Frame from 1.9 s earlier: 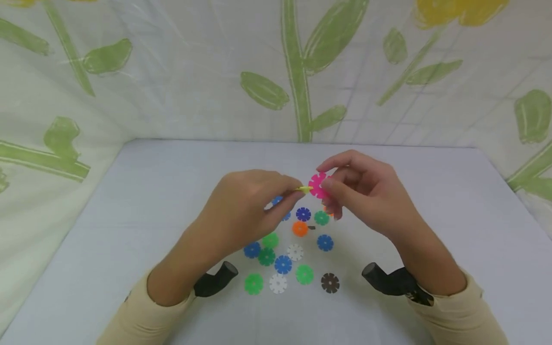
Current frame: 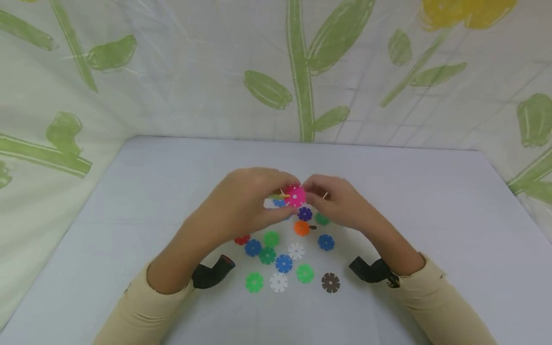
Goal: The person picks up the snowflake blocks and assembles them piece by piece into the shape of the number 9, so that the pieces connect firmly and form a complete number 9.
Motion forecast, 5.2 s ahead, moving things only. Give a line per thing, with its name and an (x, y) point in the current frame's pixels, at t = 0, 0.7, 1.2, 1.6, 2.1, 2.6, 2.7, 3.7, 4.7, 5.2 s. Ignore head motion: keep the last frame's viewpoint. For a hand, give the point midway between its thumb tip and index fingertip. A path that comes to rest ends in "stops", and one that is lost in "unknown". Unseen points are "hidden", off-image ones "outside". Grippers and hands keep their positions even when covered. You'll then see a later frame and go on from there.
yellow snowflake block: (279, 196) (280, 194) (274, 191) (276, 194) (278, 198) (278, 196) (278, 196) (283, 229) (266, 216) (266, 219)
pink snowflake block: (295, 196) (292, 196) (292, 189) (294, 194) (296, 200) (296, 200) (297, 200) (296, 222) (272, 205) (273, 210)
dark blue snowflake block: (304, 214) (306, 216) (317, 189) (313, 193) (310, 199) (310, 201) (310, 201) (305, 211) (279, 192) (280, 197)
left hand: (293, 201) (292, 201) (290, 195) (293, 201) (295, 206) (295, 204) (296, 204) (299, 215) (276, 196) (276, 201)
right hand: (298, 199) (301, 215) (316, 189) (313, 194) (308, 199) (311, 198) (312, 198) (304, 209) (298, 212) (297, 230)

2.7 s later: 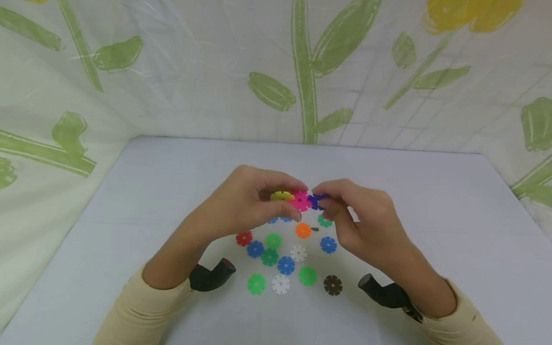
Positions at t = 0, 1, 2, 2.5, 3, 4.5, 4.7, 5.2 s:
yellow snowflake block: (282, 196) (287, 230) (270, 217) (270, 220) (279, 223) (288, 233) (288, 227) (287, 223)
pink snowflake block: (301, 201) (300, 223) (276, 206) (277, 211) (285, 213) (291, 218) stops
dark blue snowflake block: (316, 201) (311, 211) (285, 193) (285, 197) (292, 200) (298, 201) stops
orange snowflake block: (303, 230) (303, 230) (303, 230) (303, 231) (317, 192) (312, 198) (311, 191) (314, 193)
left hand: (300, 205) (303, 216) (280, 196) (280, 201) (286, 204) (293, 206) stops
right hand: (316, 199) (308, 210) (301, 213) (300, 231) (312, 200) (308, 195) (316, 186) (329, 211)

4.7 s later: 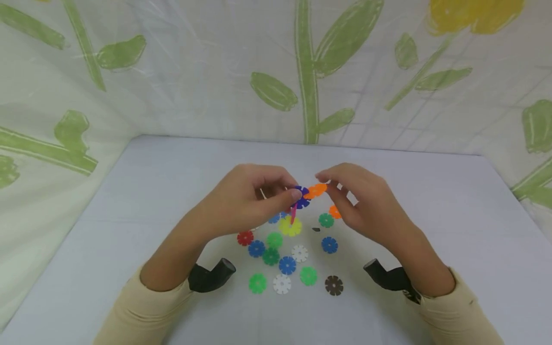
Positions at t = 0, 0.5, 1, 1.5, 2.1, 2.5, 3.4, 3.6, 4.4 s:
yellow snowflake block: (291, 226) (290, 223) (292, 221) (282, 221) (279, 234) (277, 237) (267, 240) (259, 246) (214, 244)
pink snowflake block: (293, 214) (295, 214) (291, 213) (287, 211) (285, 219) (284, 222) (270, 230) (264, 236) (213, 232)
dark blue snowflake block: (300, 197) (302, 198) (303, 198) (295, 190) (295, 199) (296, 204) (278, 218) (268, 225) (218, 218)
orange snowflake block: (316, 191) (318, 192) (321, 196) (313, 185) (312, 194) (314, 199) (296, 211) (287, 217) (234, 209)
orange snowflake block: (335, 212) (335, 211) (336, 212) (330, 180) (334, 188) (331, 196) (308, 204) (298, 208) (251, 196)
left hand: (295, 201) (297, 204) (298, 203) (291, 195) (289, 201) (290, 205) (284, 208) (285, 210) (235, 196)
right hand: (319, 186) (330, 211) (336, 212) (327, 179) (337, 182) (330, 190) (309, 200) (302, 203) (253, 221)

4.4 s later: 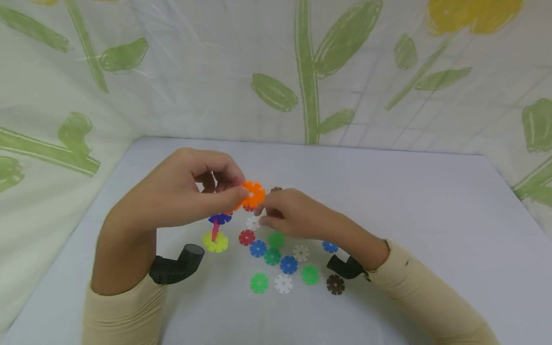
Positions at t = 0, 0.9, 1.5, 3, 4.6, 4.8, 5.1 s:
yellow snowflake block: (216, 242) (239, 241) (267, 220) (275, 197) (256, 194) (253, 191) (238, 189)
pink snowflake block: (215, 231) (235, 229) (260, 216) hidden (247, 193) (243, 191) hidden
dark blue snowflake block: (220, 218) (231, 211) (255, 202) hidden (240, 184) (239, 180) (233, 181)
orange snowflake block: (235, 208) (243, 198) (263, 195) (278, 190) (252, 182) (249, 179) (243, 178)
orange snowflake block: (252, 196) (256, 183) (274, 182) (291, 175) (263, 179) (260, 176) (257, 171)
red snowflake block: (247, 237) (277, 209) (301, 186) (302, 178) (275, 179) (276, 179) (273, 173)
red snowflake block: (248, 209) (248, 209) (248, 209) hidden hidden hidden (298, 180)
left hand: (236, 195) (243, 186) (266, 183) (283, 179) (275, 186) (274, 185) (272, 180)
right hand: (254, 221) (245, 229) (294, 172) (297, 163) unknown

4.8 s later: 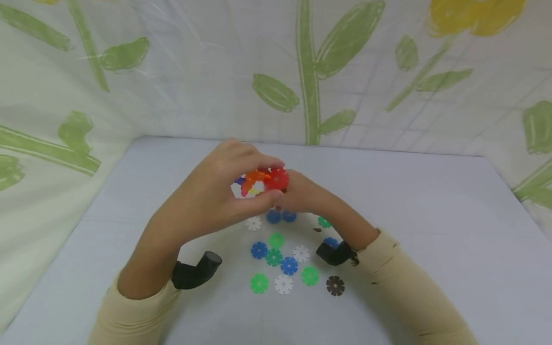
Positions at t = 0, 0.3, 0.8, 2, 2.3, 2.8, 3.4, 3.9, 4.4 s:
yellow snowflake block: (254, 191) (239, 189) hidden (272, 218) (267, 212) (278, 228) (287, 245) (288, 232) (290, 224)
pink snowflake block: (244, 191) hidden hidden (264, 218) (265, 221) (267, 225) (273, 239) (277, 228) (278, 221)
dark blue snowflake block: (240, 180) (234, 181) (239, 189) hidden hidden (256, 218) (261, 232) (267, 222) (267, 217)
orange snowflake block: (250, 179) (244, 178) (253, 183) hidden hidden (256, 210) (260, 221) (264, 216) (266, 211)
orange snowflake block: (261, 176) (258, 171) (266, 179) (268, 191) (260, 183) (257, 198) (258, 205) (262, 204) (265, 202)
red snowflake block: (277, 179) (274, 173) (280, 182) (283, 189) (276, 179) (267, 190) (267, 193) (271, 196) (273, 195)
red snowflake block: hidden (298, 180) (303, 181) (297, 185) (292, 176) (282, 177) (280, 180) (284, 186) (285, 185)
brown snowflake block: (279, 193) (279, 193) (279, 193) (279, 193) (279, 193) (279, 193) (292, 192) (300, 192) (305, 209)
left hand: (275, 185) (273, 180) (279, 188) (286, 196) (286, 186) (272, 177) (272, 182) (274, 186) (275, 186)
right hand: (258, 195) (294, 187) (299, 188) (295, 192) (290, 189) (277, 197) (291, 201) (299, 199) (299, 212)

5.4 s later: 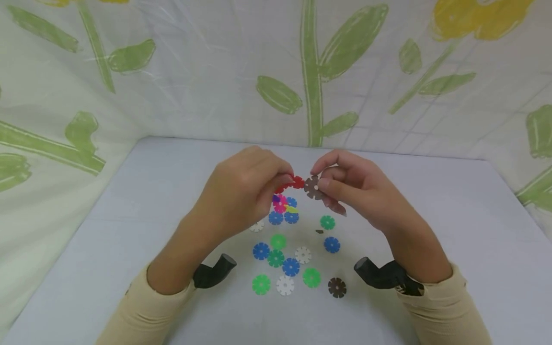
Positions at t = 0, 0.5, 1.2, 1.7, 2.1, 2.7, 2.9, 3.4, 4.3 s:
yellow snowflake block: (291, 209) (287, 204) (303, 223) (318, 240) (316, 241) (313, 236) (312, 235) (311, 241) (291, 243)
pink snowflake block: (279, 203) hidden hidden (303, 237) (301, 236) (298, 233) (298, 232) (297, 238) (279, 240)
dark blue snowflake block: (275, 198) hidden hidden (293, 233) (291, 232) (289, 228) (289, 229) (288, 235) (270, 236)
orange snowflake block: hidden hidden hidden (283, 232) (282, 231) (280, 229) (280, 229) (279, 233) (264, 233)
red snowflake block: (281, 188) (278, 191) (273, 195) (280, 204) hidden hidden hidden hidden hidden
red snowflake block: (295, 182) (300, 186) (288, 193) (286, 201) (284, 201) (284, 200) (284, 200) (283, 205) (277, 206)
brown snowflake block: (315, 188) (310, 191) (301, 196) (304, 200) (303, 199) (303, 198) (303, 198) (302, 203) (294, 207)
brown snowflake block: (337, 287) (337, 287) (337, 287) (337, 287) (337, 287) (340, 282) (335, 246) (323, 203) (308, 206)
left hand: (286, 179) (285, 179) (294, 202) (299, 212) (299, 211) (300, 208) (300, 209) (298, 216) (293, 218)
right hand: (314, 182) (309, 185) (301, 188) (319, 245) (329, 290) (332, 286) (332, 249) (323, 201) (314, 207)

